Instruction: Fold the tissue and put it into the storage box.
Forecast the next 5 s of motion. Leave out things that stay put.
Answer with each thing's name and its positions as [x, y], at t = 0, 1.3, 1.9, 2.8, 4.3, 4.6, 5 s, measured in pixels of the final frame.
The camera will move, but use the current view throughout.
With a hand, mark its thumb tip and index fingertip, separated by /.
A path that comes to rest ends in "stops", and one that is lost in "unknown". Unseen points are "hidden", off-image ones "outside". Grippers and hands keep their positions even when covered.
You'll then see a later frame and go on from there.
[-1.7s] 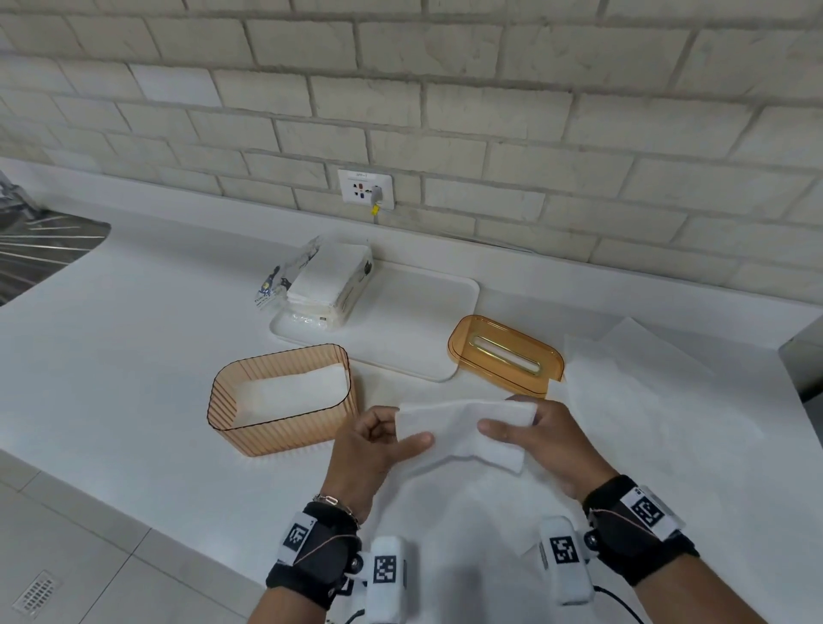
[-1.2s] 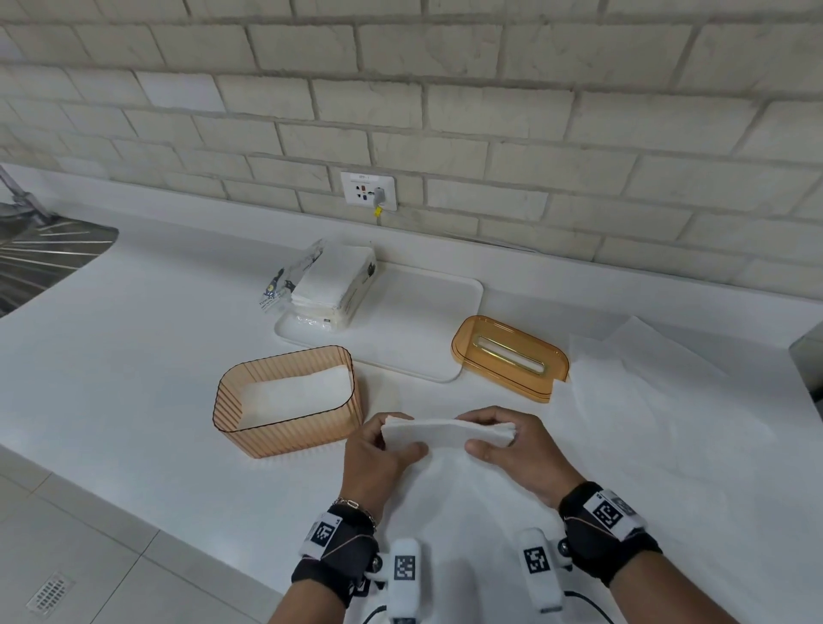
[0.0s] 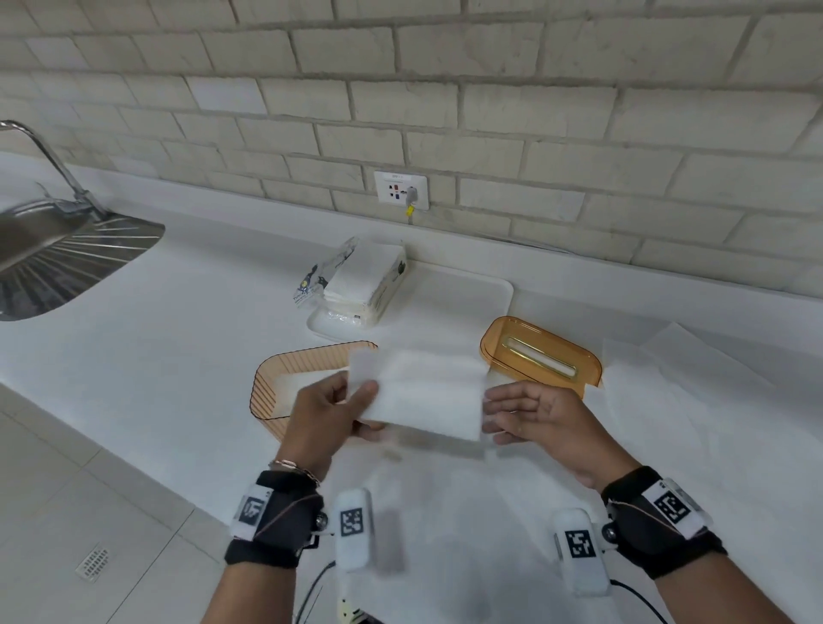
white folded tissue stack: [419, 392] [294, 392] [330, 387] stops
white folded tissue stack: hidden hidden hidden [432, 445] [530, 430] [512, 440] [485, 456]
left hand: [372, 387]/[375, 386] [389, 361]/[374, 381] [478, 553]/[440, 450] [396, 393]/[409, 396] [492, 405]/[493, 408] [479, 405]/[496, 412] [477, 428]/[482, 425]
right hand: [498, 420]/[492, 399] [545, 568]/[545, 454] [550, 469]/[539, 408] [532, 391]/[539, 382] [535, 407]/[519, 397] [518, 422]/[509, 417] [486, 443]/[503, 399]

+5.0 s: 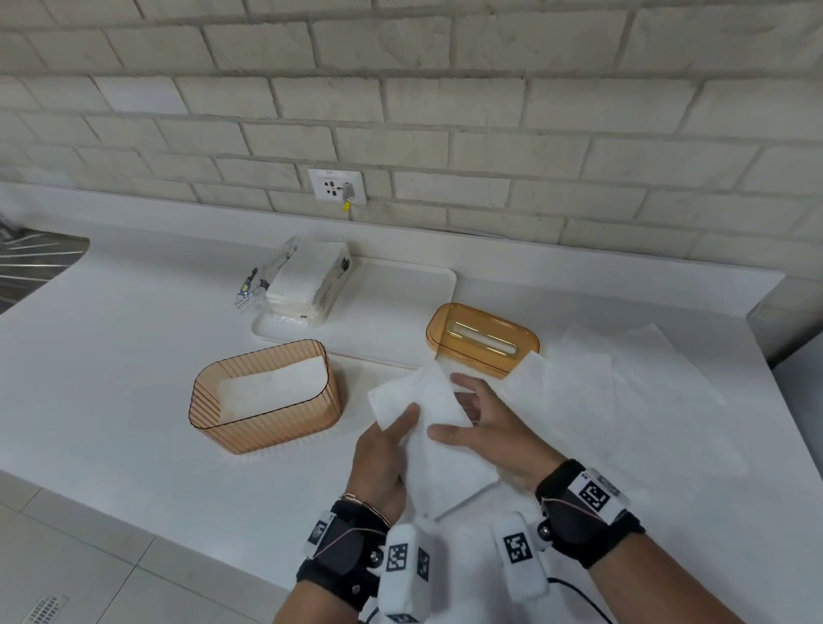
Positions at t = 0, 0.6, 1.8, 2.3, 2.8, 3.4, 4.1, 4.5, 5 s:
white folded tissue stack: [431, 437] [366, 481] [360, 458] [397, 452] [414, 387] [440, 403] [428, 404] stops
left hand: [421, 412]/[428, 409] [369, 455]/[376, 457] [336, 424]/[358, 418] [394, 428]/[395, 423] [396, 358]/[406, 351] [417, 418]/[407, 406] [405, 421]/[402, 390] [405, 416]/[400, 397] [413, 414]/[408, 400]
right hand: [428, 424]/[445, 381] [477, 461]/[470, 403] [469, 439]/[461, 413] [443, 340]/[445, 331] [422, 341]/[420, 350] [466, 395]/[468, 382] [447, 413]/[447, 376] [448, 411]/[455, 392] [447, 405]/[451, 392]

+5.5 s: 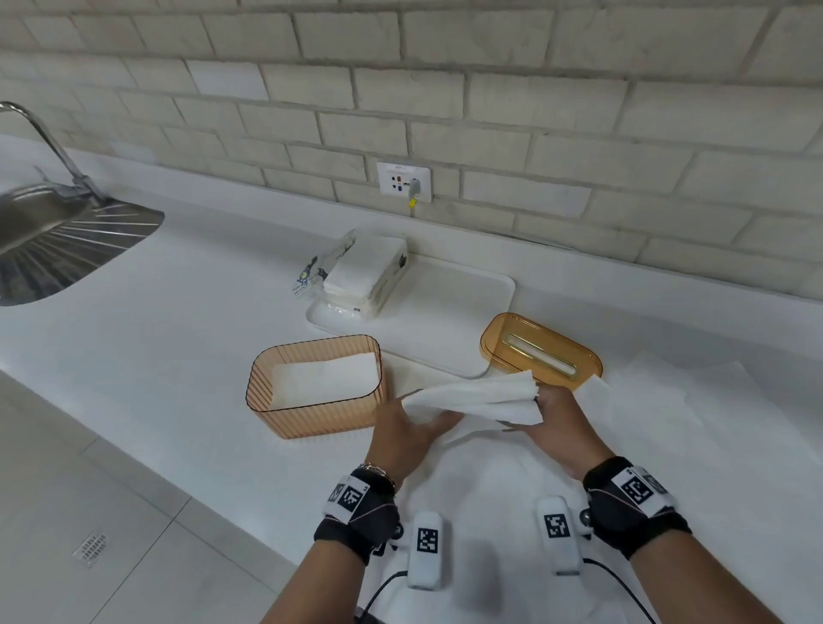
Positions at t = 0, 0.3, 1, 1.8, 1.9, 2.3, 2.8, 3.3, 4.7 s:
white folded tissue stack: [472, 400] [404, 379] [328, 371] [325, 378] stops
white folded tissue stack: hidden hidden hidden [490, 442] [491, 431] [493, 400] [496, 398] [445, 397] [420, 421]
left hand: [459, 413]/[449, 402] [370, 372]/[369, 372] [296, 374]/[290, 375] [492, 462]/[465, 427] [495, 454]/[477, 441] [465, 386]/[465, 402] [477, 392]/[475, 404] [436, 394]/[448, 377] [404, 402]/[421, 399]
right hand: [494, 416]/[490, 392] [459, 401]/[456, 387] [498, 499]/[496, 458] [496, 413]/[497, 383] [499, 403]/[502, 382] [514, 421]/[510, 386] [513, 401]/[503, 382] [509, 488]/[485, 432] [475, 526]/[479, 444]

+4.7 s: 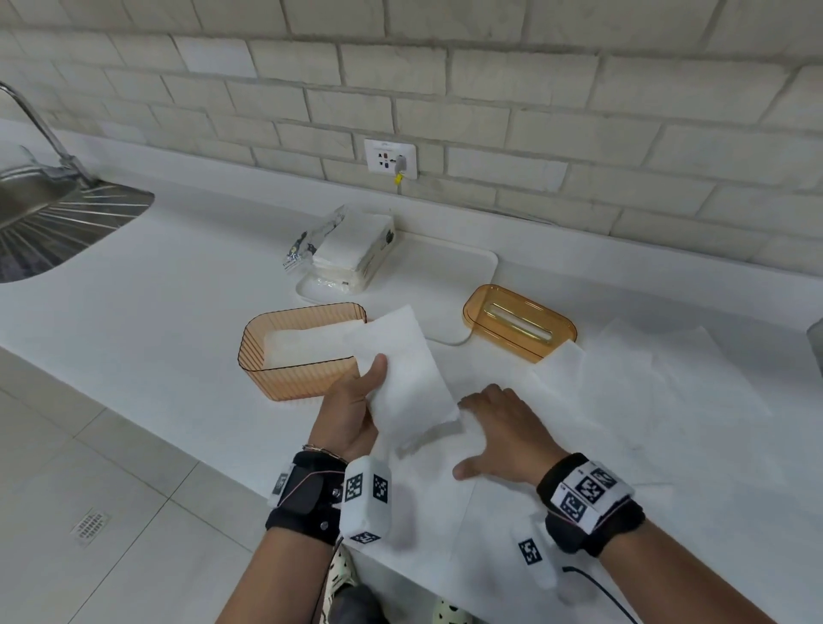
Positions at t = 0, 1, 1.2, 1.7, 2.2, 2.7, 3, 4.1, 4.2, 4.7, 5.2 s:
white folded tissue stack: [403, 376] [455, 394] [456, 376] [464, 393] [462, 400] [462, 387] [460, 385] [318, 342] stops
left hand: [387, 358]/[404, 357] [429, 363]/[446, 357] [436, 373]/[417, 349] [454, 414]/[441, 391] [448, 411]/[441, 392] [438, 412]/[434, 383] [430, 383]/[426, 375] [274, 340]/[270, 337] [278, 344]/[267, 333] [438, 389]/[428, 379] [489, 422]/[473, 412]
right hand: [454, 472]/[460, 402] [477, 351]/[459, 381] [477, 407]/[480, 393] [475, 415]/[486, 386] [474, 414]/[480, 386] [471, 402]/[482, 387] [476, 381]/[485, 373] [522, 429]/[521, 392] [521, 435]/[523, 392] [497, 431]/[499, 369] [501, 426]/[497, 393]

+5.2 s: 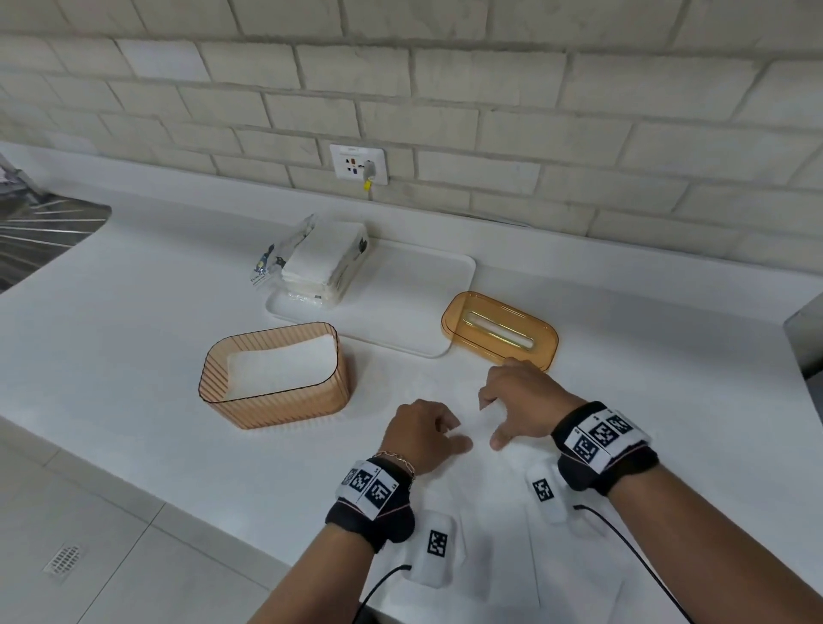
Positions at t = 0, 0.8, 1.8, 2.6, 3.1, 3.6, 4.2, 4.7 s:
white folded tissue stack: hidden [404, 417] [453, 385] [502, 422] [454, 415] [560, 380] [510, 435] [488, 409]
left hand: [472, 441]/[456, 431] [396, 389]/[403, 395] [441, 370]/[436, 359] [453, 435]/[447, 382] [447, 404]/[444, 397] [436, 416]/[400, 373] [460, 427]/[446, 405] [472, 387]/[464, 389]
right hand: [485, 444]/[480, 408] [463, 430]/[479, 369] [461, 377]/[449, 358] [506, 414]/[500, 408] [456, 434]/[459, 415] [570, 372]/[569, 326] [522, 445]/[518, 426] [497, 424]/[509, 410]

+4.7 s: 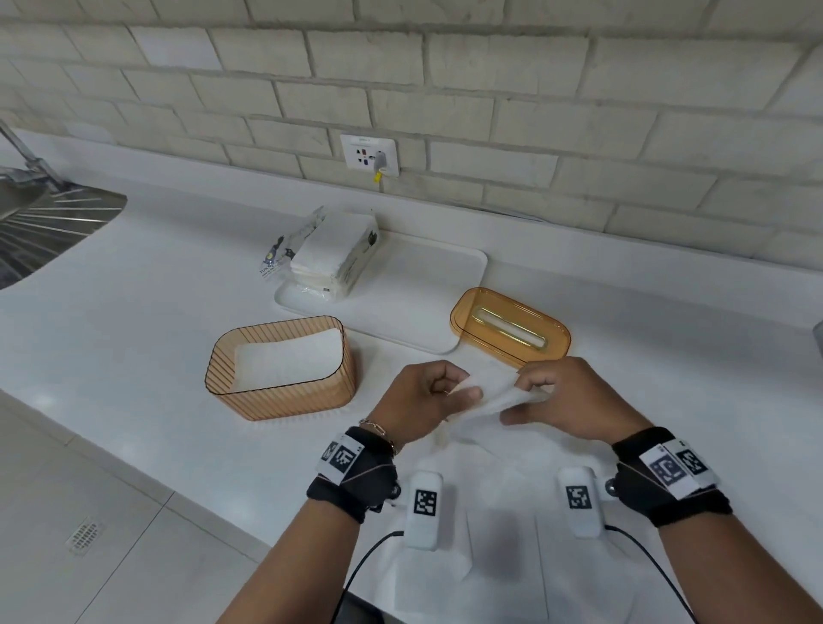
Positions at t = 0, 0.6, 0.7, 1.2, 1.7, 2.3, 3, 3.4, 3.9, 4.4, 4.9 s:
white folded tissue stack: [495, 409] [473, 397] [470, 392] [482, 412] [482, 411] [483, 411] [481, 413] [486, 414] [489, 406] [476, 407] [473, 403]
left hand: [479, 387]/[470, 388] [449, 369]/[451, 365] [442, 373]/[440, 364] [449, 437]/[441, 405] [457, 437]/[454, 414] [461, 429]/[450, 410] [454, 428]/[446, 410] [449, 426]/[447, 405] [444, 430]/[449, 403] [447, 430]/[455, 399] [448, 424]/[453, 397]
right hand: [503, 426]/[517, 411] [481, 422]/[489, 355] [495, 410]/[497, 379] [493, 447]/[500, 401] [493, 450]/[502, 409] [496, 451]/[501, 405] [531, 409]/[538, 391] [547, 409]/[553, 401] [542, 393]/[542, 385] [498, 478]/[506, 423] [470, 489]/[491, 421]

